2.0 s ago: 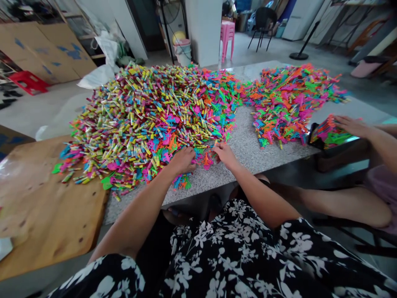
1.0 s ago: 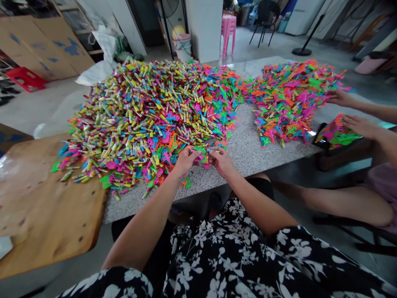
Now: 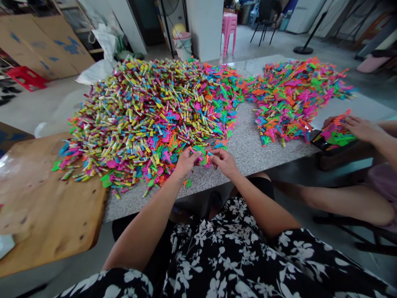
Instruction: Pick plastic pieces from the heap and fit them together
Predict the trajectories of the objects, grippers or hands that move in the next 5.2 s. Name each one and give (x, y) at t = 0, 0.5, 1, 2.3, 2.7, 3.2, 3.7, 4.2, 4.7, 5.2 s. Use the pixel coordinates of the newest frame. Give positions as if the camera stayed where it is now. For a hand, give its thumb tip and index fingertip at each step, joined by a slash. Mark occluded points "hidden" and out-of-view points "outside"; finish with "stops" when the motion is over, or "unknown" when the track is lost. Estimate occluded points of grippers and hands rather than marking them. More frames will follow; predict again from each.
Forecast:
green plastic toy piece: (201, 156) (206, 162) hidden hidden hidden hidden hidden hidden hidden hidden
small blue foil tube: (210, 154) (215, 161) hidden hidden hidden hidden hidden hidden hidden hidden
orange plastic toy piece: hidden hidden hidden hidden hidden hidden hidden hidden (210, 148) (195, 149)
left hand: (203, 152)/(198, 153) (210, 155)/(205, 157) (211, 161)/(205, 155) (197, 149)/(194, 149) (200, 148)/(196, 148) (201, 148)/(197, 149) (203, 150)/(200, 152) (217, 150)/(215, 146) (211, 154)/(208, 152) (201, 154)/(199, 151)
right hand: (208, 156)/(210, 154) (214, 165)/(215, 162) (242, 132)/(242, 132) (201, 146)/(204, 147) (205, 146)/(206, 147) (204, 150)/(205, 148) (204, 155)/(205, 153) (251, 126)/(248, 125) (216, 147)/(213, 148) (209, 144)/(210, 143)

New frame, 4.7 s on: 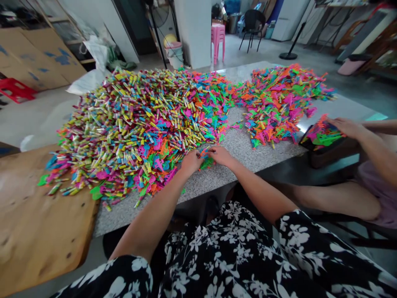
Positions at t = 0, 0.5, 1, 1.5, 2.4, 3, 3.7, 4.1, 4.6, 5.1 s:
orange plastic toy piece: (202, 154) (187, 156) (199, 163) (200, 164) (216, 172) hidden hidden hidden hidden hidden
small shiny foil tube: hidden hidden (198, 155) (202, 156) (218, 166) hidden hidden hidden hidden hidden
blue plastic toy piece: hidden hidden hidden hidden (202, 155) (204, 156) (205, 158) (204, 156) (203, 163) (233, 124)
small yellow foil tube: hidden hidden hidden hidden hidden hidden (214, 148) (210, 150) (207, 154) (240, 129)
left hand: (204, 160)/(200, 158) (193, 161)/(191, 158) (199, 164)/(196, 166) (199, 164)/(196, 168) (211, 166)/(208, 169) (204, 165)/(199, 160) (205, 162)/(200, 158) (203, 157)/(205, 155) (204, 160)/(202, 163) (206, 160)/(203, 162)
right hand: (209, 152)/(206, 153) (202, 150)/(202, 149) (197, 157)/(195, 156) (200, 159)/(196, 157) (220, 167)/(218, 165) (211, 146)/(209, 144) (212, 153)/(214, 155) (211, 151)/(212, 149) (209, 156)/(205, 153) (236, 134)/(233, 132)

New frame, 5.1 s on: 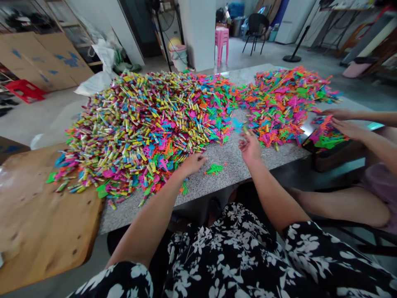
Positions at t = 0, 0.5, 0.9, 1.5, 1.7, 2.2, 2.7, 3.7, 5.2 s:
green plastic toy piece: (215, 170) (211, 168) (202, 163) (209, 168) (209, 169) (208, 170) (210, 175) hidden hidden
small yellow foil tube: hidden hidden (212, 150) (213, 156) (214, 158) (211, 161) (214, 168) hidden hidden
left hand: (210, 160)/(207, 163) (210, 173)/(207, 166) (203, 163)/(201, 165) (211, 166)/(208, 167) (211, 167)/(208, 167) (210, 168)/(206, 169) (211, 173)/(206, 171) (193, 160)/(189, 158) (201, 162)/(195, 159)
right hand: (241, 135)/(238, 134) (202, 149)/(204, 149) (207, 153)/(209, 153) (209, 160)/(206, 158) (210, 160)/(206, 158) (210, 164)/(204, 162) (215, 170)/(205, 171) (248, 130)/(247, 128) (203, 157)/(203, 154)

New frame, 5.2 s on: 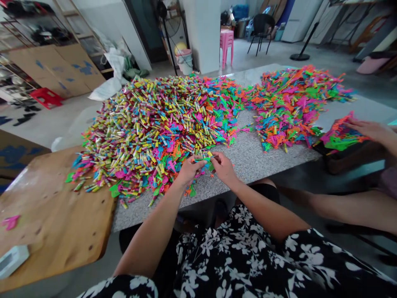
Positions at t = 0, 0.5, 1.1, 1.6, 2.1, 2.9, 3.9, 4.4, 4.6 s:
green plastic toy piece: (206, 164) (199, 163) (198, 166) (245, 118) hidden hidden hidden hidden hidden
small yellow foil tube: (210, 155) (205, 159) (206, 161) (250, 125) hidden hidden hidden hidden hidden
pink plastic toy piece: hidden hidden hidden hidden (200, 162) (198, 158) (250, 115) hidden hidden
small shiny foil tube: hidden hidden hidden hidden (207, 157) (206, 157) (252, 124) hidden hidden
left hand: (208, 163)/(203, 161) (200, 156)/(197, 158) (202, 159)/(197, 164) (201, 173)/(195, 169) (202, 166)/(198, 164) (201, 155)/(196, 155) (192, 160)/(192, 154) (196, 153)/(195, 146) (202, 145)/(197, 138)
right hand: (210, 159)/(210, 155) (207, 162)/(206, 160) (209, 167)/(206, 164) (239, 134)/(238, 135) (206, 160)/(208, 157) (204, 160)/(205, 161) (245, 132)/(242, 135) (211, 161)/(212, 160) (211, 163)/(212, 162)

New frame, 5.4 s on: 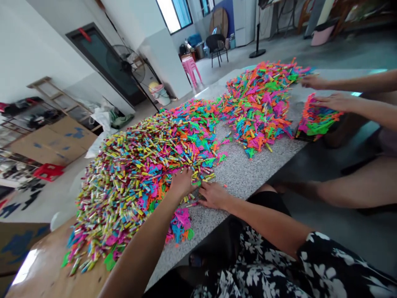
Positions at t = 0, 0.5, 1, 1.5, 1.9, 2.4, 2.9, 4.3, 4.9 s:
pink plastic toy piece: hidden (221, 154) (185, 170) (177, 204) (180, 208) (183, 213) (201, 215) hidden hidden
small shiny foil tube: hidden hidden hidden (180, 197) (177, 201) (185, 203) (202, 205) hidden hidden
left hand: (197, 183)/(194, 170) (222, 160)/(218, 152) (189, 174)/(185, 174) (171, 204)/(176, 205) (176, 208)/(181, 208) (181, 211)/(182, 215) (198, 211)/(198, 214) (207, 203)/(207, 193) (198, 192)/(200, 185)
right hand: (199, 200)/(201, 193) (199, 193)/(202, 194) (203, 187)/(204, 186) (179, 198)/(180, 194) (176, 203)/(178, 200) (183, 202)/(193, 208) (200, 207)/(210, 211) (220, 138)/(222, 141) (231, 152)/(229, 150)

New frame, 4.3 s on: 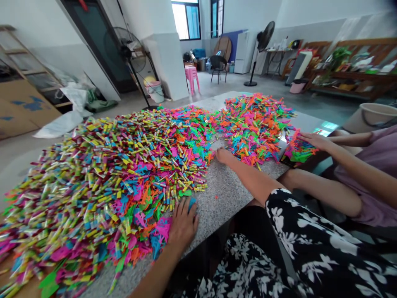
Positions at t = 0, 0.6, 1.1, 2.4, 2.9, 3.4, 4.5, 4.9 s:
blue plastic toy piece: (192, 201) (190, 197) (159, 203) (187, 219) (187, 221) (188, 223) hidden hidden
left hand: (196, 214)/(197, 204) (188, 201)/(191, 193) (160, 204)/(157, 201) (183, 217)/(185, 219) (184, 218)/(185, 220) (185, 220)/(185, 222) (193, 172)/(193, 165) (217, 162)/(215, 152)
right hand: (216, 150)/(218, 153) (226, 165)/(224, 163) (227, 137)/(227, 139) (188, 211)/(185, 208) (192, 211)/(188, 206) (194, 215)/(189, 210) (202, 195)/(202, 192) (202, 193)/(202, 191)

